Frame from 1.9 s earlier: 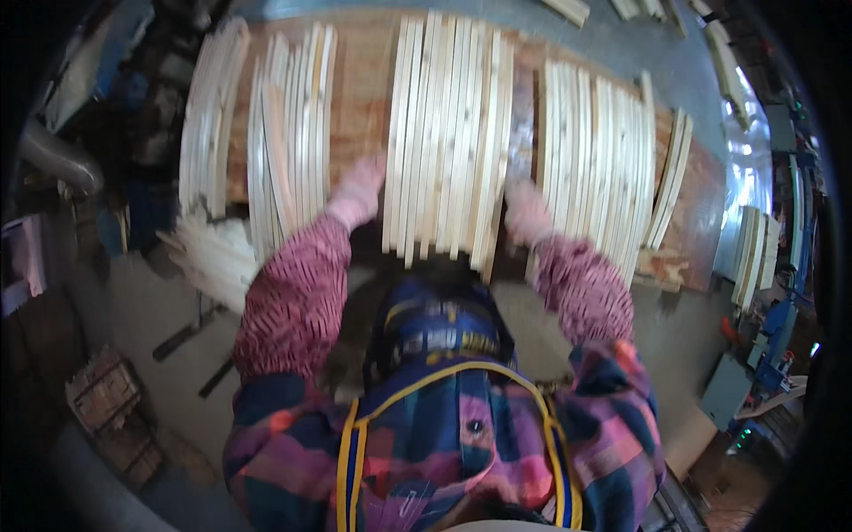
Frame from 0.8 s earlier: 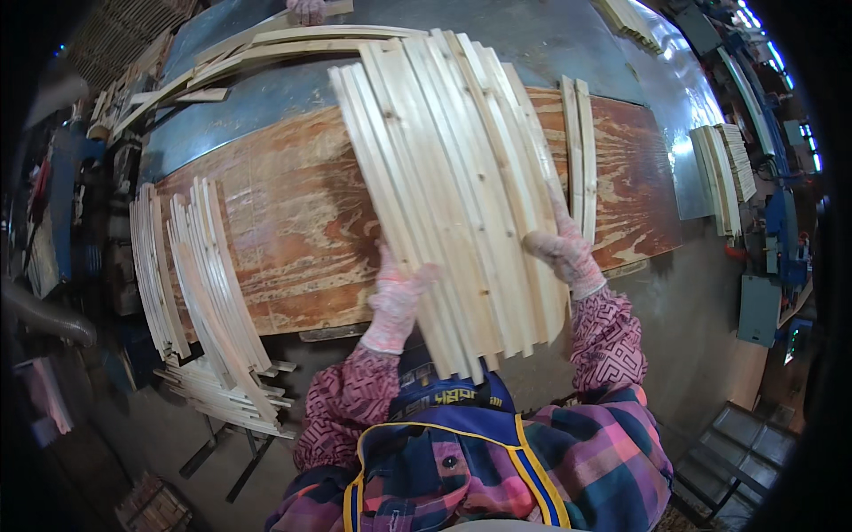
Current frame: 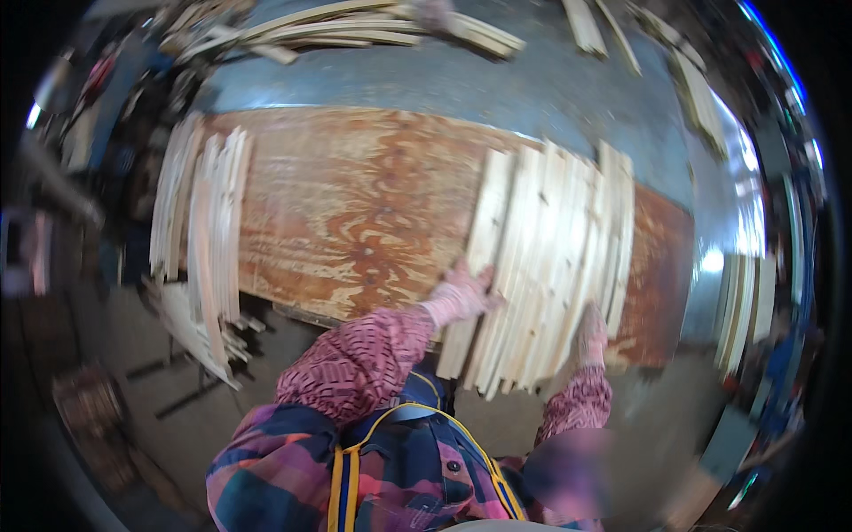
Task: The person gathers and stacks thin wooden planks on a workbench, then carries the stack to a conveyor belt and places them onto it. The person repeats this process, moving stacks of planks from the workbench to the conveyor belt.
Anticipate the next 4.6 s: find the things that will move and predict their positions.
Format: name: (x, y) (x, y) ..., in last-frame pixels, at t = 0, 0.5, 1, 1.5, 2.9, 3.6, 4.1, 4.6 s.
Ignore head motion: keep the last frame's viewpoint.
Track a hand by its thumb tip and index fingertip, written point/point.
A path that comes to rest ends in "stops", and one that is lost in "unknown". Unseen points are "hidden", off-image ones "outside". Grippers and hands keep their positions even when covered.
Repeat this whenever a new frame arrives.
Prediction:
large stack of thin wooden planks: (530, 273) (559, 268) (605, 235) stops
thin wooden plank: hidden hidden hidden (340, 77) (176, 363) hidden hidden hidden
thin wooden plank: hidden hidden hidden hidden (349, 209) (333, 212) (309, 236) (286, 222)
left hand: (500, 304)/(489, 268) (422, 282)/(426, 269) (311, 164)/(318, 163) (347, 98)/(348, 99) (197, 378)/(194, 375) (207, 353)/(203, 349) (222, 308)/(225, 297) (286, 262)/(287, 255)
right hand: (584, 316)/(585, 312) (528, 240)/(550, 235) (366, 78)/(372, 48) (368, 105)/(367, 85) (327, 259)/(343, 226) (312, 273)/(338, 248) (280, 280)/(288, 270) (342, 258)/(345, 244)

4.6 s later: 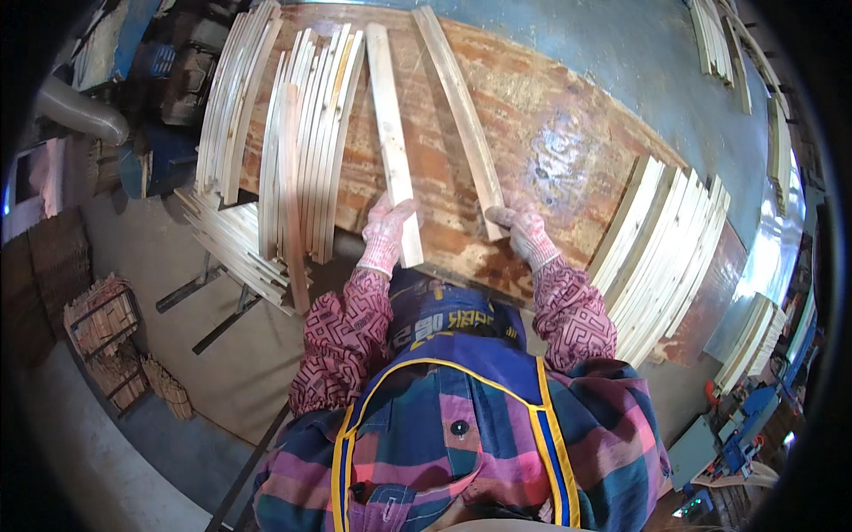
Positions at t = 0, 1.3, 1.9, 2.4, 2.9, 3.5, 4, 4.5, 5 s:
thin wooden plank: (393, 144) (384, 115) (384, 115) (384, 115) (377, 102) (386, 104) (397, 96) (401, 90) (396, 73)
thin wooden plank: (462, 120) (403, 115) (403, 115) (403, 115) (392, 103) hidden hidden hidden hidden
reddish wooden plank: hidden (410, 32) (367, 73) (299, 145) stops
thin wooden plank: hidden hidden outside (488, 83) (423, 96) (418, 79) (423, 59) (418, 52) (419, 46)
thin wooden plank: hidden hidden hidden outside outside (503, 1) (410, 63) (406, 53) (407, 40)
left hand: (413, 204)/(410, 193) (423, 52)/(425, 58) (395, 137)/(385, 127) (303, 227)/(283, 199) (425, 165)/(371, 139) (425, 174)/(397, 133) (444, 164)/(410, 126) (447, 167)/(418, 130) (444, 128)/(409, 90)
right hand: (485, 214)/(482, 194) (475, 37)/(475, 48) (470, 6)/outside (533, 178)/(516, 178) (435, 231)/(454, 187) (563, 44)/(549, 28) (414, 6)/outside outside (571, 50)/(560, 57)

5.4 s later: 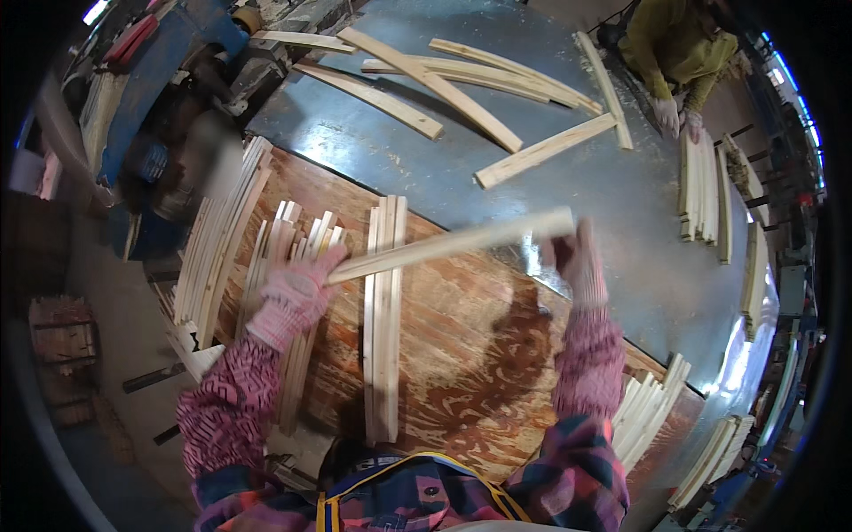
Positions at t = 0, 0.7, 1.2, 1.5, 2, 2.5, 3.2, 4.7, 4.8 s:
thin wooden plank: (450, 243) (354, 258) hidden hidden hidden hidden hidden hidden hidden
thin wooden plank: (434, 85) (471, 208) (465, 330) (445, 300) (418, 295) (414, 301) hidden hidden hidden
grooved wooden plank: hidden hidden (467, 151) (467, 151) (508, 151) (481, 271) (217, 301) hidden hidden
thin wooden plank: (546, 150) (546, 150) (546, 150) (546, 150) (546, 150) (568, 199) hidden hidden hidden
small bundle of pale planks: hidden (393, 320) (393, 320) (405, 287) (390, 301) (393, 309) (382, 333) (377, 351) (382, 348)
left hand: (350, 281)/(352, 242) (350, 278)/(361, 285) (363, 368)/(339, 332) (417, 378)/(404, 337) (384, 387)/(379, 358) (448, 347)/(439, 328) (262, 411)/(262, 395) (202, 384)/(193, 375) (199, 386)/(190, 375)
right hand: (577, 224)/(552, 231) (524, 267)/(504, 275) (417, 415)/(429, 397) (469, 326)/(473, 312) (508, 183)/(497, 182) (533, 231)/(556, 232) (389, 370)/(402, 353) (365, 363)/(414, 355) (362, 359)/(413, 350)

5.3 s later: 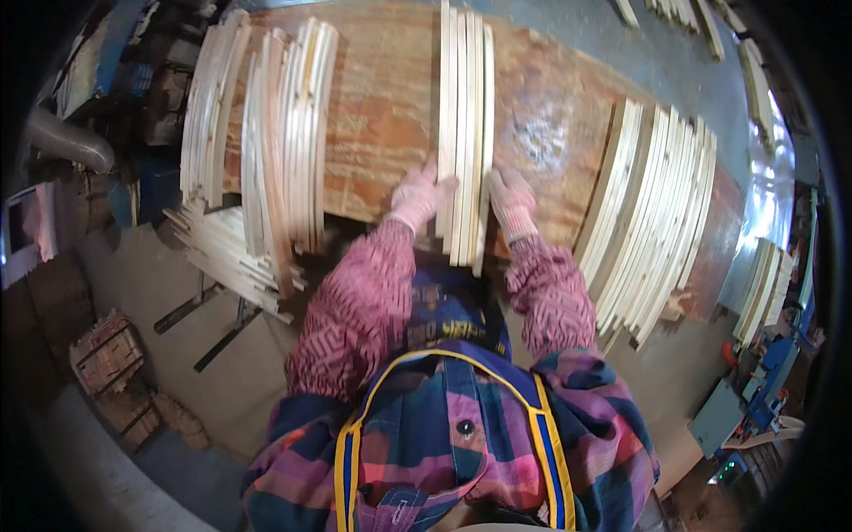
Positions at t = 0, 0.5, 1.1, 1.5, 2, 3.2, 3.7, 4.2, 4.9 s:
large stack of thin wooden planks: (642, 219) (642, 219) (642, 219) (642, 219) (617, 208) (586, 200) (579, 221) (545, 252) (540, 254)
small bundle of pale planks: (465, 136) (470, 177) (516, 185) (616, 210) (615, 210) hidden hidden hidden hidden
left hand: (455, 177)/(429, 153) (444, 241)/(432, 216) (496, 266)/(473, 203) (574, 272)/(562, 207) (559, 264)/(548, 201) (535, 211)/(525, 163) (531, 258)/(509, 205) (487, 294)/(490, 278) (504, 333)/(509, 300)
right hand: (491, 169)/(493, 159) (508, 246)/(504, 235) (484, 277)/(530, 245) (568, 282)/(600, 261) (671, 272)/(680, 267) (620, 287)/(612, 279) (609, 308)/(617, 296) (600, 309)/(585, 302) (596, 292)/(585, 283)

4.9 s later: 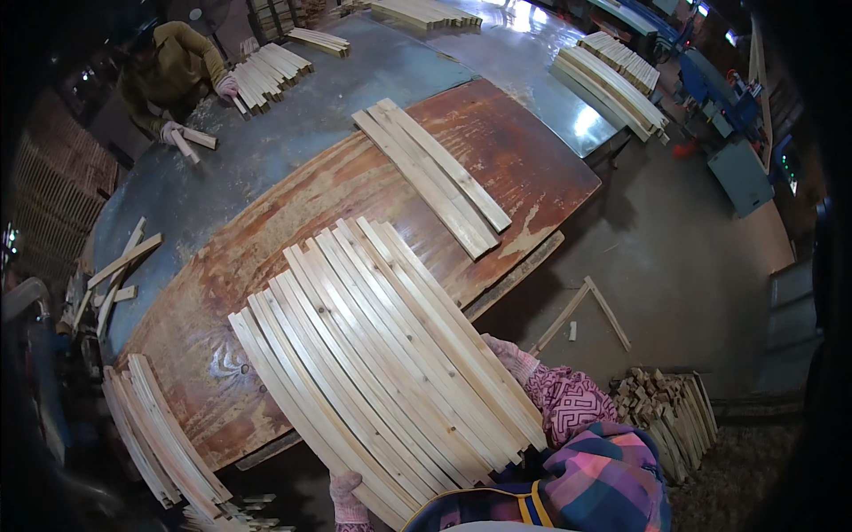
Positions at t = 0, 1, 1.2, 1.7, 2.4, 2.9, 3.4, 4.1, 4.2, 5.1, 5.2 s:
large stack of thin wooden planks: (383, 372) (665, 149) (701, 151) (728, 152) (687, 84) (646, 55) (620, 35) (587, 13) stops
left hand: (358, 476)/(357, 442) (677, 152)/(669, 148) (689, 132)/(688, 134) (715, 129)/(714, 131) (683, 75)/(683, 76) (651, 53)/(650, 54) (622, 27)/(621, 29) (588, 5)/(575, 5) (589, 5)/(575, 5) (572, 10)/(571, 14) (562, 8)/(558, 12)
right hand: (476, 334)/(468, 336) (717, 206)/(701, 208) (734, 201)/(722, 204) (750, 181)/(741, 184) (716, 100)/(708, 102) (671, 60)/(664, 61) (634, 31)/(629, 33) (608, 15)/(604, 14) (608, 14)/(605, 13) (596, 2)/(597, 2) outside

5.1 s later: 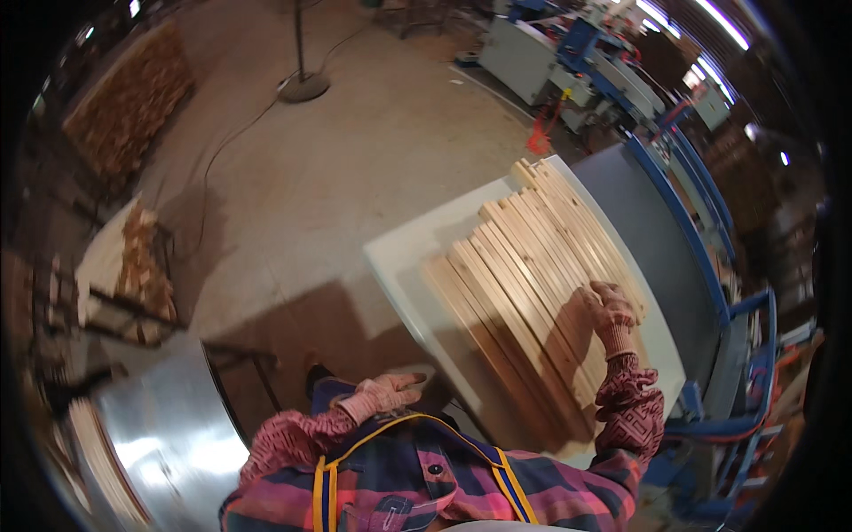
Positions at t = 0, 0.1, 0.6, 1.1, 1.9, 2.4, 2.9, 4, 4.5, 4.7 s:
large stack of thin wooden planks: (530, 309) (533, 311) (549, 322) (549, 322) (534, 369) (540, 355) (529, 350) (610, 282) (618, 292) (621, 290)
small bundle of tan planks: (588, 226) (588, 226) (588, 226) (588, 226) (601, 278) (607, 280) (614, 282) (662, 235) stops
left hand: (422, 395)/(426, 377) (390, 369)/(391, 351) (318, 224)/(336, 214) (481, 167)/(522, 151) (518, 224)/(566, 240) (527, 217)/(573, 234) (529, 216)/(571, 239) (604, 178)/(638, 192) (625, 205)/(635, 210) (625, 211)/(635, 214)
right hand: (589, 299)/(598, 287) (570, 296)/(581, 283) (526, 443)/(529, 461) (515, 406)/(503, 450) (509, 380)/(486, 450) (498, 420)/(470, 472) (407, 443)/(416, 469) (567, 342)/(552, 381) (630, 257)/(635, 299) (638, 255)/(647, 297)

